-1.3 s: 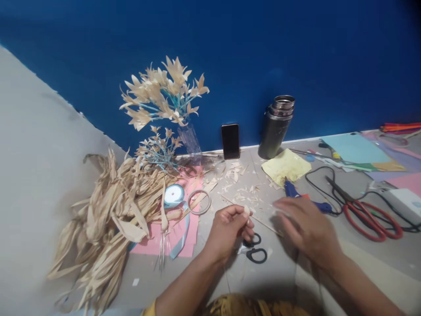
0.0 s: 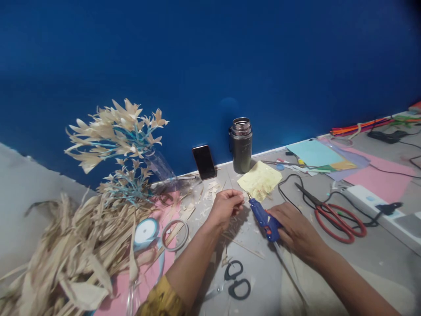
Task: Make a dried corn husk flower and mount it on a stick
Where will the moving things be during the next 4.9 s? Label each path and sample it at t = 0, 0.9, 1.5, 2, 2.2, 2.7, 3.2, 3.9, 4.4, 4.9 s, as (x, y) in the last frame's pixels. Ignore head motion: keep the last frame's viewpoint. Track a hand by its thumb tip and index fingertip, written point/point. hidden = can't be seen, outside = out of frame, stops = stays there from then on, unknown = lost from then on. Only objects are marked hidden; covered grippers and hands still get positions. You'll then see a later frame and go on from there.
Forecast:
blue hot glue gun: (267, 222) (269, 222) (267, 222) (267, 224) (267, 221) (271, 212) (279, 216) stops
small corn husk petal: (244, 196) (243, 195) (243, 196) (243, 197) (242, 196) (237, 207) (239, 227) (243, 230) (232, 247) (214, 277)
small corn husk flower: (226, 258) (226, 258) (226, 258) (226, 258) (226, 258) hidden hidden (226, 263) (212, 281) (213, 292)
left hand: (247, 197)/(242, 198) (246, 198)/(239, 199) (247, 199)/(241, 199) (246, 199)/(240, 200) (245, 199)/(239, 200) (240, 214)/(234, 213) (241, 228)/(238, 224) (218, 263)/(223, 267) (212, 278)/(208, 273) (207, 291)/(199, 272)
right hand: (277, 224)/(264, 216) (281, 224)/(267, 216) (280, 226)/(265, 219) (279, 227)/(265, 220) (279, 223)/(267, 220) (272, 217)/(266, 211) (238, 225)/(242, 223) (243, 235)/(249, 230) (238, 250)/(238, 249) (223, 271)/(217, 281)

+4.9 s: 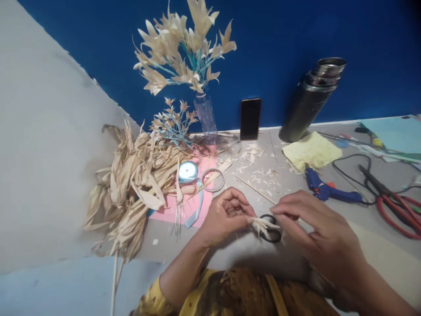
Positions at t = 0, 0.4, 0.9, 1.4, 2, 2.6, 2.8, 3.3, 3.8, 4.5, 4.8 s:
small corn husk flower: (261, 225) (260, 226) (261, 228) (258, 226) (252, 211) (249, 205) (250, 203) (257, 205) (264, 210) (267, 218) (270, 221)
left hand: (259, 222)/(246, 207) (259, 220)/(255, 213) (259, 220)/(258, 219) (255, 219)/(249, 218) (254, 212)/(248, 208) (252, 211)/(245, 204) (253, 211)/(246, 202) (255, 207)/(248, 205) (262, 211)/(254, 208) (258, 205)/(259, 220) (262, 216)/(260, 228)
right hand: (280, 212)/(273, 216) (276, 219)/(266, 223) (275, 221)/(265, 224) (278, 219)/(265, 219) (266, 208)/(266, 219) (263, 206)/(257, 204) (263, 205)/(255, 202) (260, 208)/(254, 207) (269, 207)/(266, 212) (275, 212)/(272, 223) (278, 213)/(277, 226)

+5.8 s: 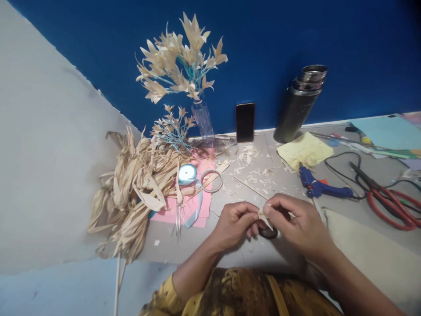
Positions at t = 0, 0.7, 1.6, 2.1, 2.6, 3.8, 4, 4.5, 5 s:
small corn husk flower: (264, 217) (250, 197) (244, 186) (254, 193) (256, 193) (253, 196) (254, 198) (241, 188) (241, 186)
left hand: (263, 214)/(263, 222) (242, 193)/(245, 199) (242, 186)/(238, 192) (252, 193)/(253, 196) (256, 196)/(251, 199) (251, 200)/(253, 197) (251, 198)/(253, 201) (245, 193)/(244, 196) (244, 190)/(244, 195)
right hand: (268, 207)/(268, 219) (253, 196)/(253, 205) (250, 195)/(251, 201) (257, 186)/(261, 197) (254, 187)/(262, 197) (254, 190)/(257, 199) (254, 191)/(257, 200) (255, 189)/(256, 198) (272, 174)/(268, 188)

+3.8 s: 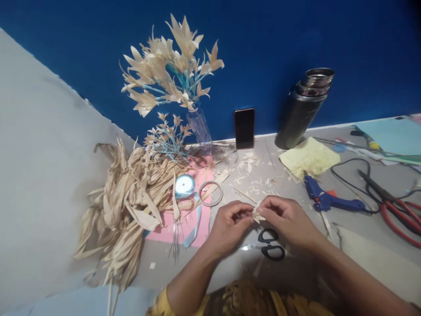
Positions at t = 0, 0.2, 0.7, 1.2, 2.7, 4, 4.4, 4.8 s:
small corn husk flower: (257, 215) (258, 218) (244, 207) (243, 204) (229, 195) (255, 210) (256, 210) (257, 206)
left hand: (255, 219)/(257, 215) (254, 217)/(257, 221) (248, 212)/(248, 217) (247, 209)/(247, 214) (235, 197)/(236, 200) (250, 211)/(256, 216) (251, 216)/(255, 218) (249, 208)/(251, 205)
right hand: (258, 208)/(262, 218) (258, 210)/(261, 219) (260, 208)/(261, 217) (278, 192)/(274, 206) unknown

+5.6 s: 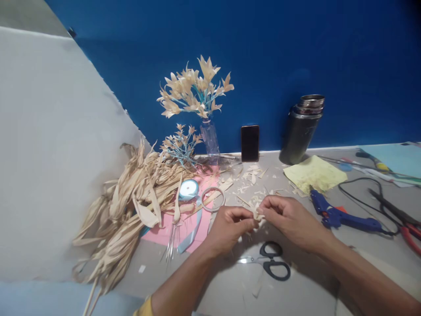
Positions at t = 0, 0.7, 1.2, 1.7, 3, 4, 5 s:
small corn husk flower: (259, 216) (237, 198) (238, 199) (240, 200) (240, 200) (242, 202) (249, 219)
left hand: (260, 224)/(258, 227) (240, 201)/(243, 203) (244, 203)/(246, 205) (244, 204)/(247, 209) (245, 205)/(248, 211) (248, 207)/(251, 212) (247, 218)/(253, 217)
right hand: (259, 207)/(265, 219) (253, 222)/(255, 241) (253, 222)/(257, 242) (253, 220)/(257, 242) (250, 217)/(250, 237) (251, 219)/(256, 242) (254, 213)/(252, 218)

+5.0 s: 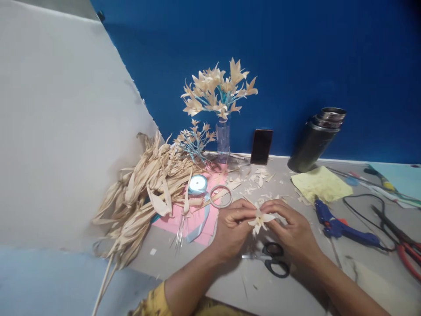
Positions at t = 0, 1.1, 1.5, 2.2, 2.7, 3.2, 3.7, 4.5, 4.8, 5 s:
small corn husk flower: (260, 220) (253, 211) (255, 211) (279, 187) (272, 197) (277, 205) (279, 205) (284, 209) stops
left hand: (259, 220)/(266, 220) (265, 215)/(260, 208) (258, 210)/(264, 217) (268, 198)/(274, 199) (262, 182)/(265, 203) (274, 206)/(276, 215) (276, 209)/(276, 212) (288, 207)/(279, 216) (281, 200)/(279, 214) (282, 200)/(277, 203)
right hand: (265, 215)/(262, 220) (262, 217)/(259, 220) (264, 211)/(261, 214) (276, 200)/(271, 205) (276, 201)/(273, 205) (284, 204)/(276, 200) (290, 209)/(281, 209) (292, 208)/(280, 210) (288, 206)/(279, 213) (285, 206)/(278, 215)

